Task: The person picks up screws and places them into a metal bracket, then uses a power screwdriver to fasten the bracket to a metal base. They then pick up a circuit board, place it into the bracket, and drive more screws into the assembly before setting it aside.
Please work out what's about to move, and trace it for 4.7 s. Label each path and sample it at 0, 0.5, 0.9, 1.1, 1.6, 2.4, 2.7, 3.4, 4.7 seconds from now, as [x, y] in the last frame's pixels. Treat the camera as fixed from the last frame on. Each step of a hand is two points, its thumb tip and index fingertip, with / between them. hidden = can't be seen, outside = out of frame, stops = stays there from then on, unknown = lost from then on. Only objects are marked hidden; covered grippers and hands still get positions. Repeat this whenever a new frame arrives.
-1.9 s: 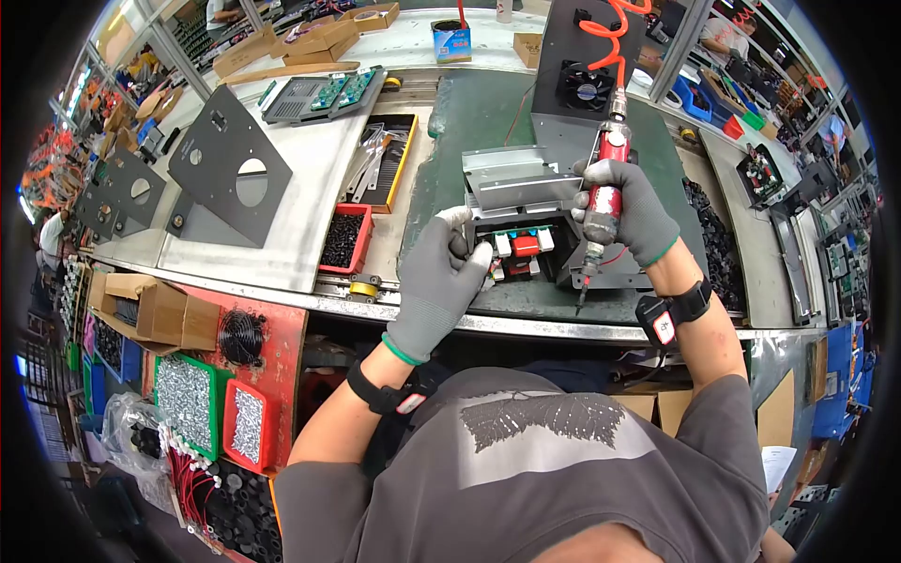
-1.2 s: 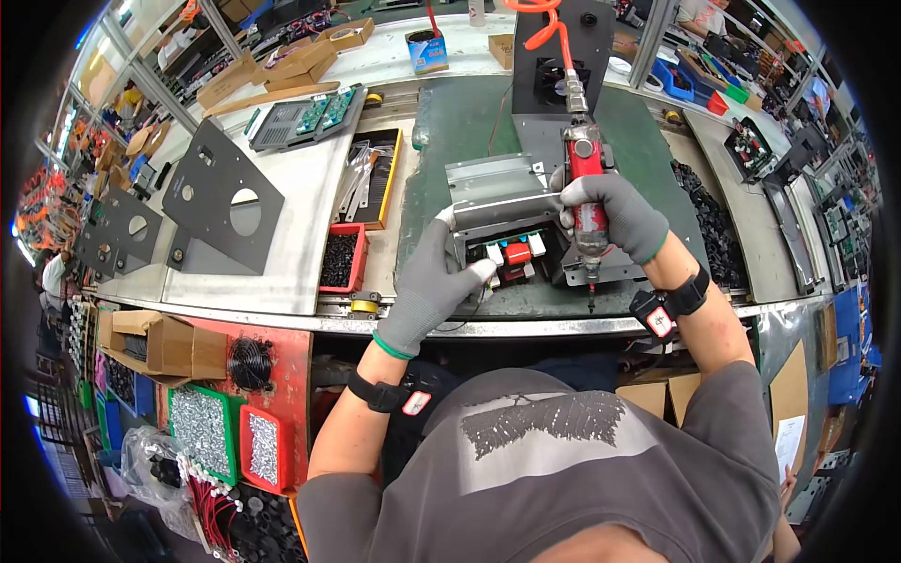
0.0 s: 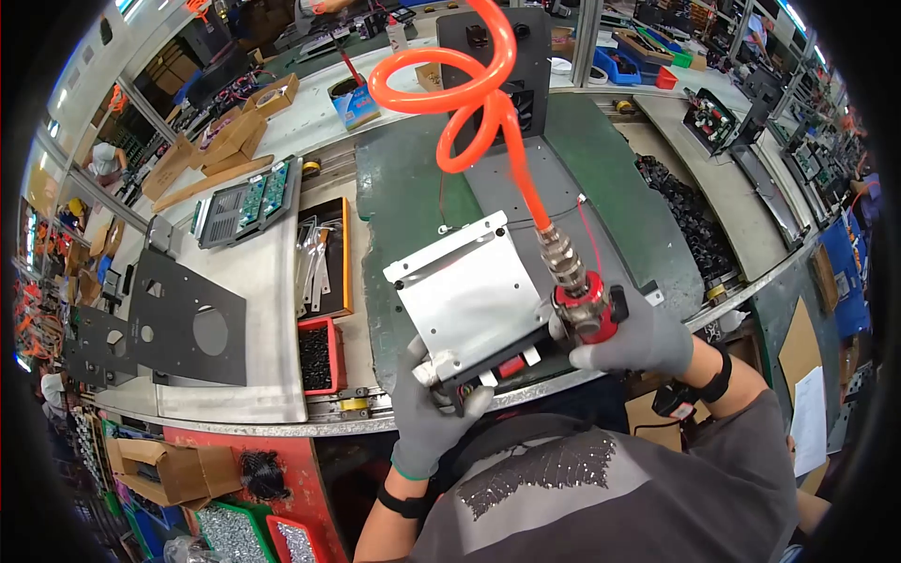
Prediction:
red pneumatic screwdriver: [586, 312] [601, 329] [609, 243] [578, 242] [558, 227] [547, 266] [553, 276] [546, 277] [555, 276]
silver metal bracket: [467, 298] [469, 307] [479, 301] [482, 296] [476, 291] [479, 320] [469, 339] [452, 333] [683, 413]
black housing with circuit board: [504, 366] [511, 379] [501, 369] [497, 358] [475, 330] stops
left hand: [489, 390]/[450, 349] [491, 390]/[461, 358] [491, 392]/[449, 355] [487, 387]/[439, 346] [462, 364]/[424, 318] [468, 380]/[423, 348] [468, 388]/[411, 338] [477, 402]/[402, 332] [463, 382]/[435, 344]
right hand: [575, 361]/[556, 328] [583, 373]/[561, 332] [595, 286]/[569, 256] [567, 270]/[554, 262] [539, 252]/[532, 253] [542, 308]/[528, 283] [546, 326]/[523, 293] [548, 318]/[518, 286] [553, 310]/[541, 305]

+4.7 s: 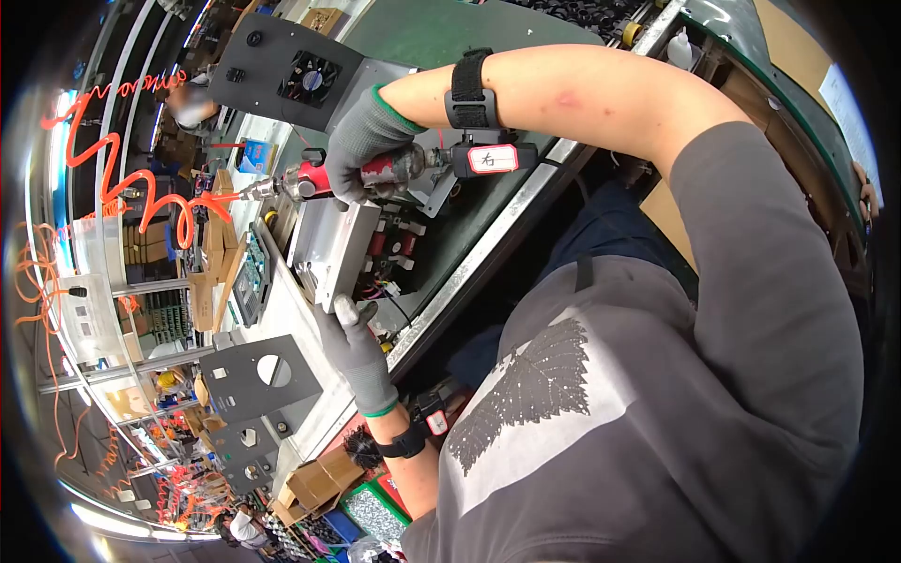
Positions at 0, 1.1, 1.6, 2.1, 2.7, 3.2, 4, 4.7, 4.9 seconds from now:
red pneumatic screwdriver: [352, 176] [357, 116] [399, 120] [402, 150] [374, 183] [368, 191] [382, 190] [473, 39] [465, 47]
silver metal bracket: [331, 246] [316, 216] [301, 196] [345, 241] stops
black housing with circuit board: [394, 246] [394, 246] [394, 246] [359, 214] [382, 259] [355, 293] [386, 278] [372, 269] [370, 269]
left hand: [339, 300]/[333, 282] [280, 259]/[302, 241] [273, 237]/[291, 224] [356, 256]/[343, 256] [346, 294]/[345, 284] [325, 275]/[327, 250] [366, 307]/[344, 288] [337, 287]/[332, 265] [340, 285]/[333, 265]
right hand: [366, 200]/[374, 200] [344, 140]/[361, 139] [383, 143]/[398, 146] [390, 176]/[387, 169] [361, 204]/[360, 202] [356, 212]/[366, 216] [376, 228]/[377, 224] [450, 48]/[463, 33] [442, 53]/[456, 53]

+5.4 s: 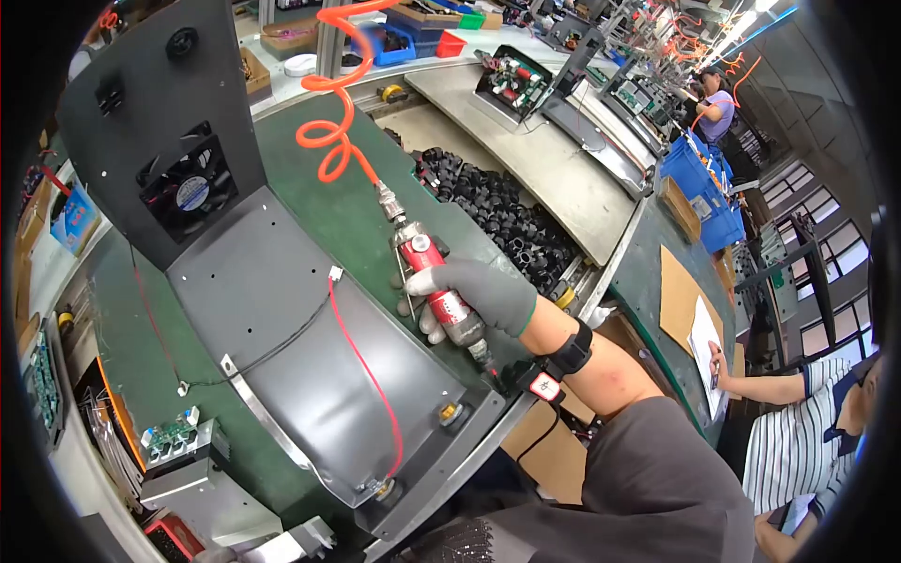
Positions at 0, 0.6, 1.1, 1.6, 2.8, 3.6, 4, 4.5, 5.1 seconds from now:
red pneumatic screwdriver: [439, 289] [438, 285] [444, 292] [446, 295] [445, 293] [471, 285] [489, 448] outside outside
black housing with circuit board: [293, 549] [291, 550] outside outside outside outside outside outside outside
left hand: outside outside outside/[231, 560] outside outside outside outside outside outside
right hand: [413, 284]/[411, 297] [411, 282]/[411, 297] [418, 283]/[418, 296] [419, 288]/[419, 299] [419, 288]/[419, 300] [438, 271]/[421, 268] [453, 463]/[398, 413] outside/[319, 547] outside/[326, 559]

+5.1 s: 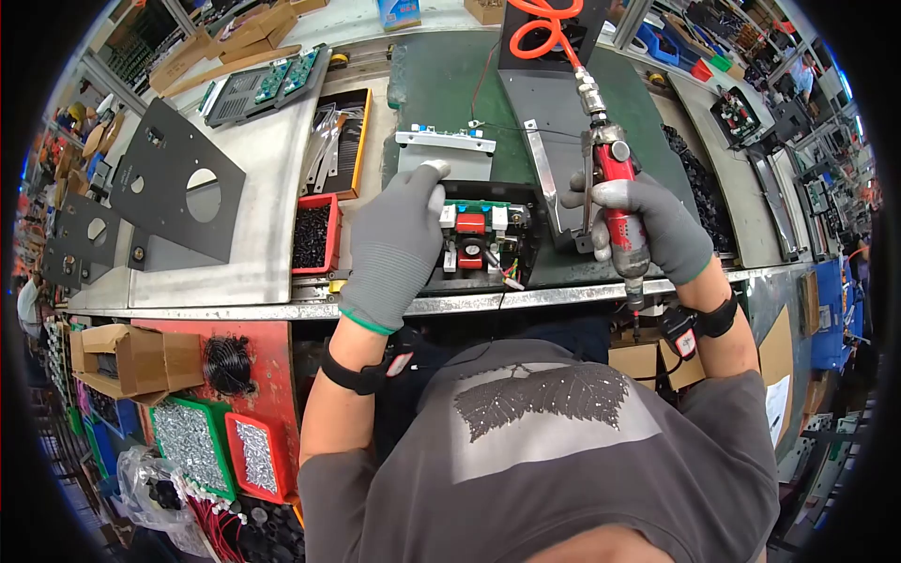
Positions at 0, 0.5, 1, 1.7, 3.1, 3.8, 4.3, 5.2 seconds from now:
red pneumatic screwdriver: [621, 204] [618, 201] [562, 231] [561, 210] [547, 156] [610, 94] [751, 116] [711, 78]
silver metal bracket: [446, 155] [446, 155] [446, 155] [446, 155] [446, 155] [436, 101] [474, 188] [476, 210]
black housing with circuit board: [479, 236] [432, 222] [409, 231] [431, 213] [515, 230] stops
left hand: [442, 195]/[443, 168] [391, 240]/[399, 217] [439, 270]/[445, 258] [465, 248]/[462, 246] [376, 171]/[374, 169] [384, 97]/[391, 108] [406, 170]/[414, 187] [408, 186]/[422, 192]
right hand: [605, 190]/[580, 186] [605, 192]/[569, 181] [541, 237]/[506, 214] [529, 244]/[537, 212] [514, 154]/[521, 160] [587, 75]/[564, 81] [786, 55]/outside [673, 97]/[645, 2]

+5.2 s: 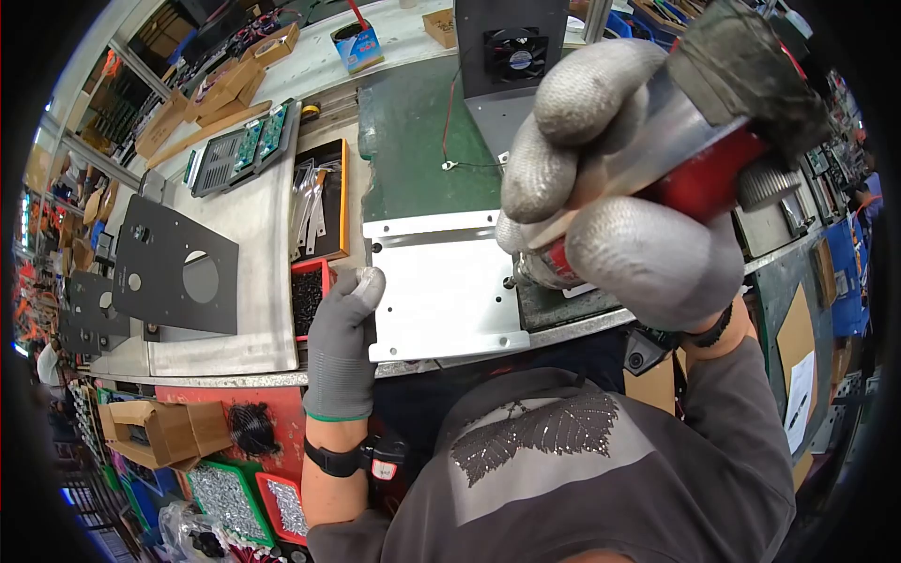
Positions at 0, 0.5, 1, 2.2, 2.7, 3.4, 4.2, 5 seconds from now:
red pneumatic screwdriver: [676, 176] [660, 179] [697, 187] [704, 211] [691, 184] [609, 231] [602, 227] [774, 292]
silver metal bracket: [445, 289] [444, 288] [453, 286] [450, 285] [451, 286] [439, 303] [454, 328] [498, 332]
left hand: [374, 274]/[393, 270] [372, 275]/[396, 268] [375, 271]/[402, 278] [381, 280]/[403, 277] [383, 276]/[404, 283] [412, 385]/[376, 312] [397, 449]/[420, 399] [430, 427]/[457, 377]
right hand: [605, 235]/[570, 48] [609, 232]/[567, 76] [618, 229]/[591, 82] [681, 263]/[623, 81] [621, 253]/[592, 89] [594, 232]/[532, 114] [534, 292]/[479, 241] [762, 293]/[742, 248]

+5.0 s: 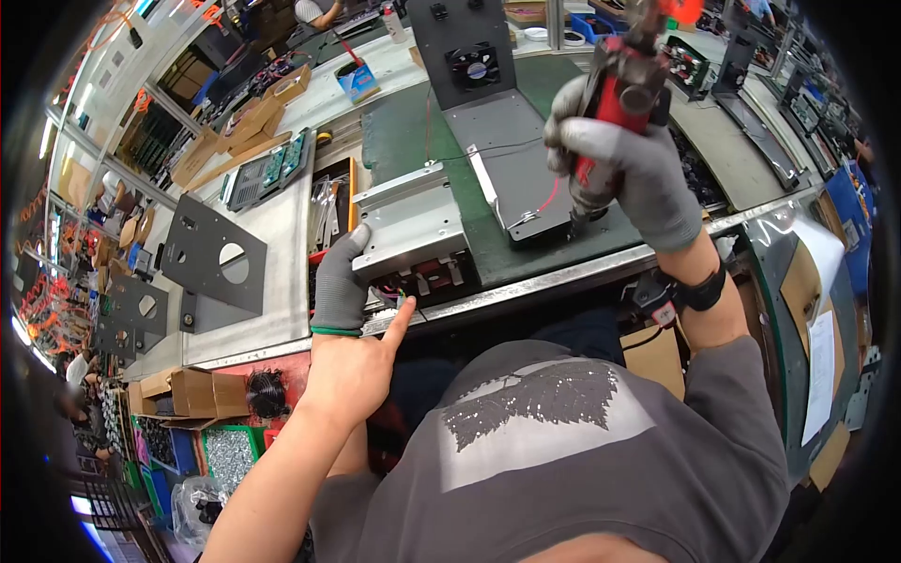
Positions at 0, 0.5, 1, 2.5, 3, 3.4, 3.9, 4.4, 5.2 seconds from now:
red pneumatic screwdriver: [610, 134] [593, 199] [575, 211] [590, 218] [582, 222] [588, 217] [593, 217] [590, 223] [607, 207]
left hand: [382, 325]/[399, 278] [382, 324]/[389, 266] [384, 243]/[387, 229] [358, 229]/[373, 228] [361, 227]/[379, 223] [359, 218]/[377, 216] [359, 212]/[377, 211] [361, 222]/[385, 218] [312, 342]/[305, 310]
right hand: [576, 130]/[560, 114] [559, 223]/[564, 198] [548, 232]/[549, 208] [566, 244]/[563, 202] [552, 247]/[550, 213] [551, 244]/[550, 213] [556, 244]/[555, 213] [563, 252]/[564, 218] [578, 225]/[580, 200]

